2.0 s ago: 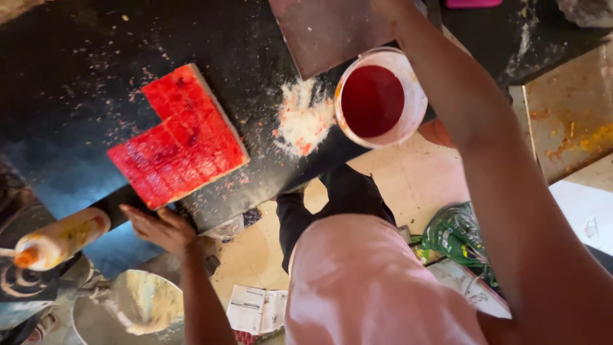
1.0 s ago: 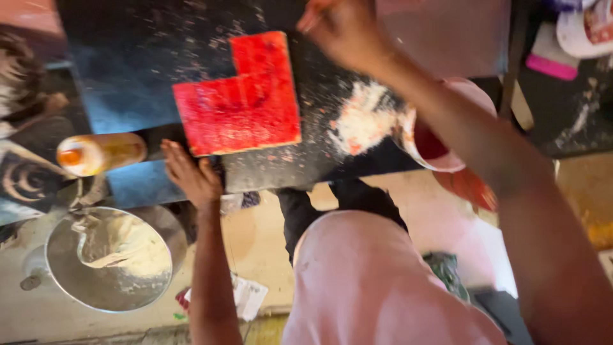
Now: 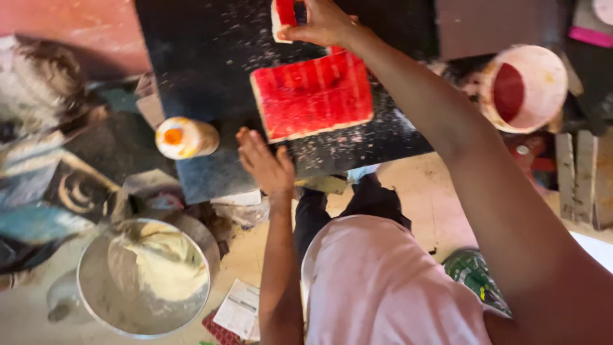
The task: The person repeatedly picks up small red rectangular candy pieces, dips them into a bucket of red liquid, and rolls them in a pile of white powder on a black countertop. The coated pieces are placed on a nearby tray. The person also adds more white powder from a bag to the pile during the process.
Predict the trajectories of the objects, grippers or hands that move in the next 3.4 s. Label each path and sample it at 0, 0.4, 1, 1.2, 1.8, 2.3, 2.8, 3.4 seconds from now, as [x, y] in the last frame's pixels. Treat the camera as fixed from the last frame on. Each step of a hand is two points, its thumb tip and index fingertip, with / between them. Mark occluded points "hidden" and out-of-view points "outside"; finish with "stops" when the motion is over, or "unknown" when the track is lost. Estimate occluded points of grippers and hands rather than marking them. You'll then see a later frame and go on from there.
red-topped rectangular cake piece: [284, 19] [519, 60] [497, 102] [483, 104] [495, 101] [519, 92] [422, 121] [411, 119]
left hand: [281, 147]/[251, 132] [274, 156]/[242, 144] [261, 151]/[224, 143] [265, 149]/[228, 141] [267, 142]/[233, 131] [430, 98]/[416, 69] [359, 158]/[342, 127] [266, 157]/[238, 141]
right hand: [286, 42]/[283, 7] [503, 79]/[538, 24] [497, 101]/[496, 77] [483, 110]/[486, 81] [491, 106]/[489, 79] [503, 105]/[524, 68] [422, 126]/[426, 98] [409, 133]/[409, 90]

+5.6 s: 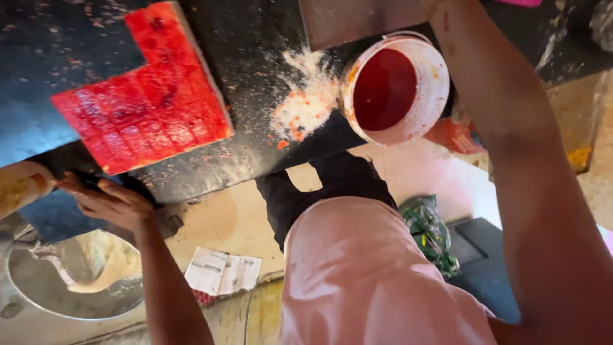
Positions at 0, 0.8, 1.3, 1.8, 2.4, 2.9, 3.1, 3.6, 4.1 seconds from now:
red-topped rectangular cake piece: [147, 35] [134, 47] [124, 56] [380, 115] [375, 117] [365, 108] [379, 111] [432, 118] [302, 144]
left hand: [101, 180]/[56, 181] [102, 179]/[59, 179] [100, 174]/[58, 173] [98, 183]/[49, 186] [96, 182]/[49, 186] [98, 180]/[64, 179] [105, 182]/[60, 182] [343, 122]/[350, 93] [243, 156]/[234, 143]

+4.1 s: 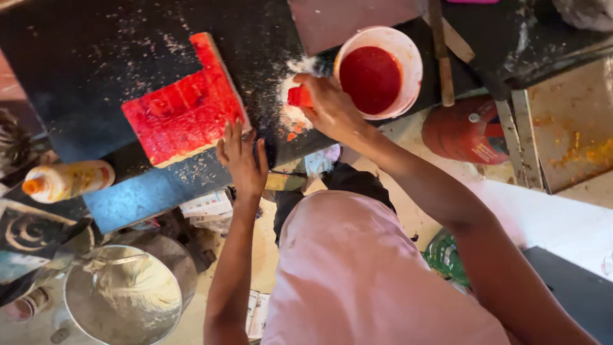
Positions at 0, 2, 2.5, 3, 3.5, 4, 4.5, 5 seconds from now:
red-topped rectangular cake piece: [205, 50] [205, 50] [205, 50] [205, 50] [208, 54] [195, 111] [285, 107] [363, 89]
left hand: [259, 142]/[252, 131] [222, 217]/[204, 215] [251, 225]/[235, 222] [200, 199]/[176, 200] [131, 183]/[101, 188] [179, 147]/[163, 126] [267, 118]/[271, 98] [281, 147]/[272, 133]

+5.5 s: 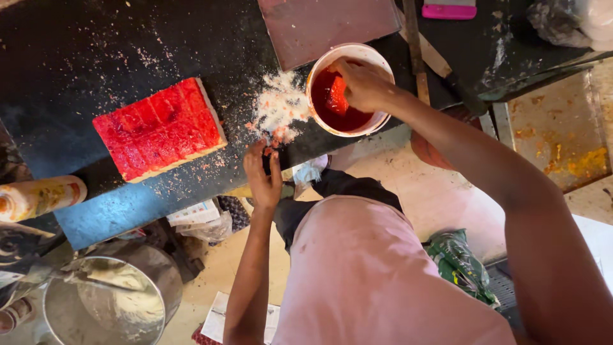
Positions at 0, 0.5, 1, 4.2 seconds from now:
red-topped rectangular cake piece: [338, 94] [347, 80] [342, 88] hidden
left hand: [273, 155]/[263, 142] [293, 88]/[263, 62] [280, 128]/[249, 86] [136, 189]/[103, 193]
right hand: [343, 92]/[331, 68] [347, 101]/[349, 55] [330, 115]/[346, 59] outside

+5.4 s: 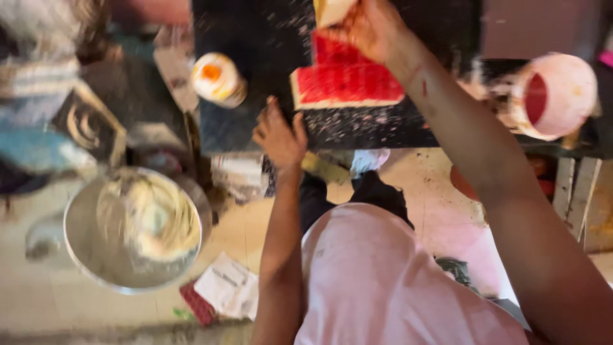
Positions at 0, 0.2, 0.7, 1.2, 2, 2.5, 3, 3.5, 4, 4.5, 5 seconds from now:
red-topped rectangular cake piece: [333, 11] [490, 25] [534, 103] [533, 91] [527, 102] [592, 105] [532, 95] [457, 102] [450, 111] [469, 92] outside
left hand: [299, 114]/[269, 98] [308, 115]/[277, 101] [361, 134]/[349, 119] [426, 143]/[427, 121] [448, 131]/[432, 105] [499, 102]/[486, 70] [461, 124]/[456, 86] [326, 183]/[314, 165] [285, 188]/[267, 173] [303, 181]/[284, 165] [317, 197]/[293, 188]
right hand: outside [513, 19]/[493, 6] [523, 112]/[546, 70] [515, 104]/[546, 73] [519, 113]/[541, 75] [579, 115]/outside [520, 112]/[561, 75] [459, 111]/[472, 83] [452, 116]/[468, 90] [463, 99]/[497, 70] outside

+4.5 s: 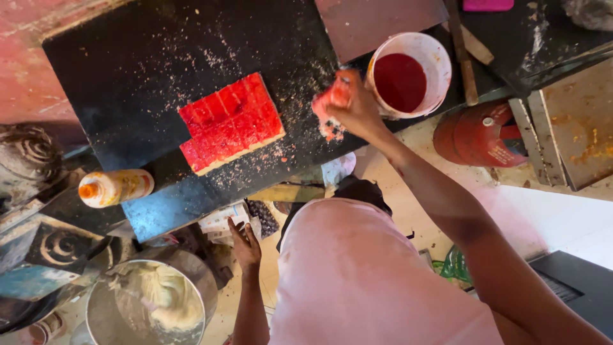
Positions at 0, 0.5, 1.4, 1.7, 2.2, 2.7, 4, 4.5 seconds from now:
red-topped rectangular cake piece: [331, 100] outside [331, 5] stops
red-topped rectangular cake piece: [191, 122] [191, 122] [191, 122] [190, 134] [178, 131] [297, 136] [394, 86] [404, 79]
left hand: [248, 226]/[228, 218] [265, 235]/[244, 235] [233, 249]/[215, 247] [219, 261]/[201, 259] [191, 245]/[177, 234] [281, 135]/[294, 128] [341, 151]/[336, 139] [343, 143]/[328, 129]
right hand: [330, 107]/[342, 74] outside [277, 57]/[276, 37] [164, 142]/[175, 116] [169, 134]/[162, 115] [300, 170]/[295, 93] [401, 95]/[400, 58] [411, 82]/[400, 59]

